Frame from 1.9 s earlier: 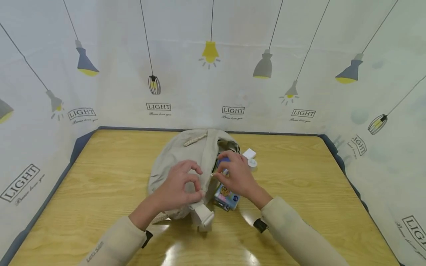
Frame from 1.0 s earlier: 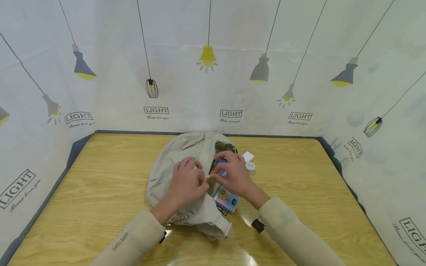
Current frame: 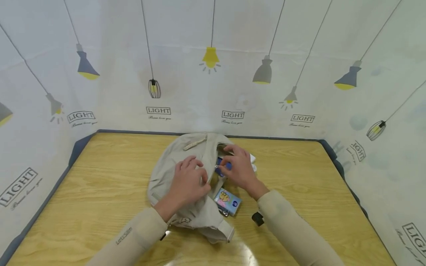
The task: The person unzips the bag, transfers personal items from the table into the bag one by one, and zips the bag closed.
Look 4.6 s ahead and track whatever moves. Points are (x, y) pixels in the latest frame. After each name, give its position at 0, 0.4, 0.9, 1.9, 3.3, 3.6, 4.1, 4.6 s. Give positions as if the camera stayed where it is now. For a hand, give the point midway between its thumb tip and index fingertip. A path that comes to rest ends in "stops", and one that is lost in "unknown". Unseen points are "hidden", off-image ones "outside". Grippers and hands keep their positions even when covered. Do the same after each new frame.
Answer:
left hand: (207, 182) (209, 168) (205, 165) (205, 156) (194, 153) (197, 155) stops
right hand: (221, 166) (219, 167) (216, 162) (215, 153) (234, 145) (237, 144) (235, 144) (221, 150)

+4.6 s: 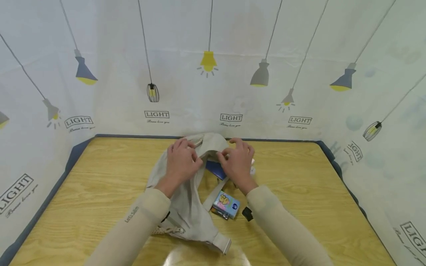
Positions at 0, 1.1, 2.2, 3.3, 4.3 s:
beige zippered sling bag: (183, 191) (183, 189) (174, 201) (179, 200) (179, 201)
left hand: (198, 160) (157, 173) (163, 164) (188, 155) (187, 158)
right hand: (220, 153) (216, 152) (199, 151) (198, 163) (198, 163)

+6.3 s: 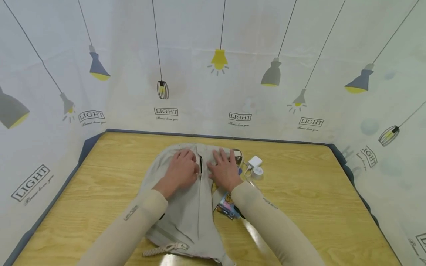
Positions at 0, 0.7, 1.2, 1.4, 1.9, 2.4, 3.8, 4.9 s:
beige zippered sling bag: (184, 199) (183, 199) (178, 193) (177, 193) (176, 194) (175, 195) (181, 183) (178, 182)
left hand: (198, 171) (196, 175) (189, 165) (190, 171) (190, 182) (194, 196) (189, 188) (188, 200)
right hand: (208, 167) (207, 169) (201, 171) (200, 173) (200, 174) (202, 175) (204, 171) (200, 161)

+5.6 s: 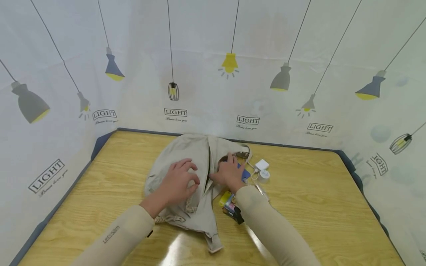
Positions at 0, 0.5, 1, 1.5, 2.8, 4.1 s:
beige zippered sling bag: (187, 182) (186, 182) (187, 183) (187, 183) (188, 178) (195, 177)
left hand: (199, 184) (200, 168) (208, 167) (204, 168) (170, 140) (164, 149)
right hand: (215, 172) (214, 172) (216, 169) (217, 174) (217, 152) (220, 146)

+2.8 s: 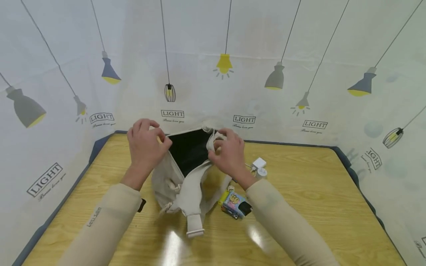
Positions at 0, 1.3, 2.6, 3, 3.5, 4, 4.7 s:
beige zippered sling bag: (186, 177) (192, 176) stops
left hand: (166, 140) (162, 150) (162, 153) stops
right hand: (214, 151) (217, 145) (240, 156) (242, 173) (241, 176) (243, 171) (243, 166)

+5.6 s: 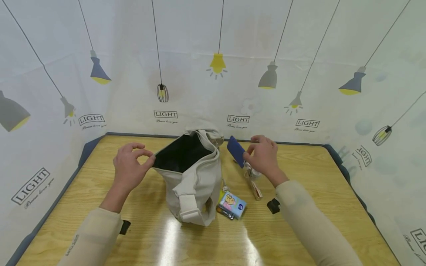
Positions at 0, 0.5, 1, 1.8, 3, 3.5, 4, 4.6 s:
blue card holder with clip: (236, 151) (233, 122) (201, 108) (187, 136) (183, 159) stops
right hand: (246, 154) (244, 130) (215, 120) (201, 144) (221, 133) (251, 149) (255, 167) (255, 171)

